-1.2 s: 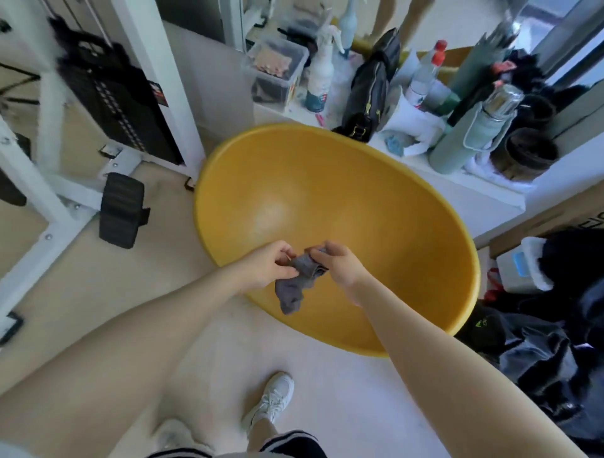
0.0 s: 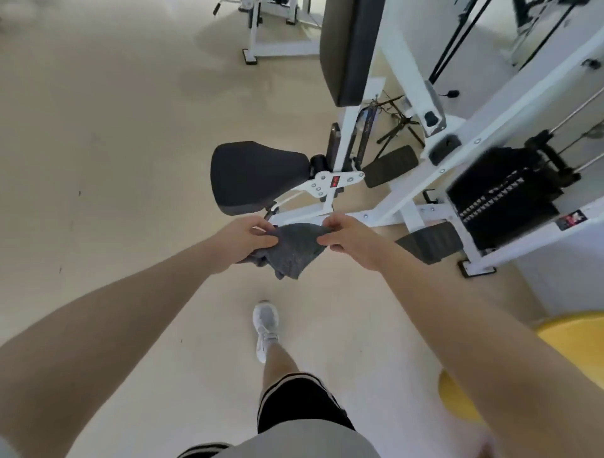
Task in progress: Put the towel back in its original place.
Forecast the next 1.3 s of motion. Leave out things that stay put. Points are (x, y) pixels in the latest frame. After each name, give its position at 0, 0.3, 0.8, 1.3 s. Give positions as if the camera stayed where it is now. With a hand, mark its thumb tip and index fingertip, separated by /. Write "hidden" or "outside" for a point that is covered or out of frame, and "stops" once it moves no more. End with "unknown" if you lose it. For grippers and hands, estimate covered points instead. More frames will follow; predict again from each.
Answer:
small gray towel: (293, 248) (248, 176) (209, 103) (207, 110)
left hand: (276, 239)/(276, 237) (236, 160)/(240, 159) (187, 90)/(199, 79) (211, 90)/(211, 87)
right hand: (316, 240)/(319, 233) (254, 162)/(253, 171) (221, 94)/(216, 98) (218, 112)/(214, 116)

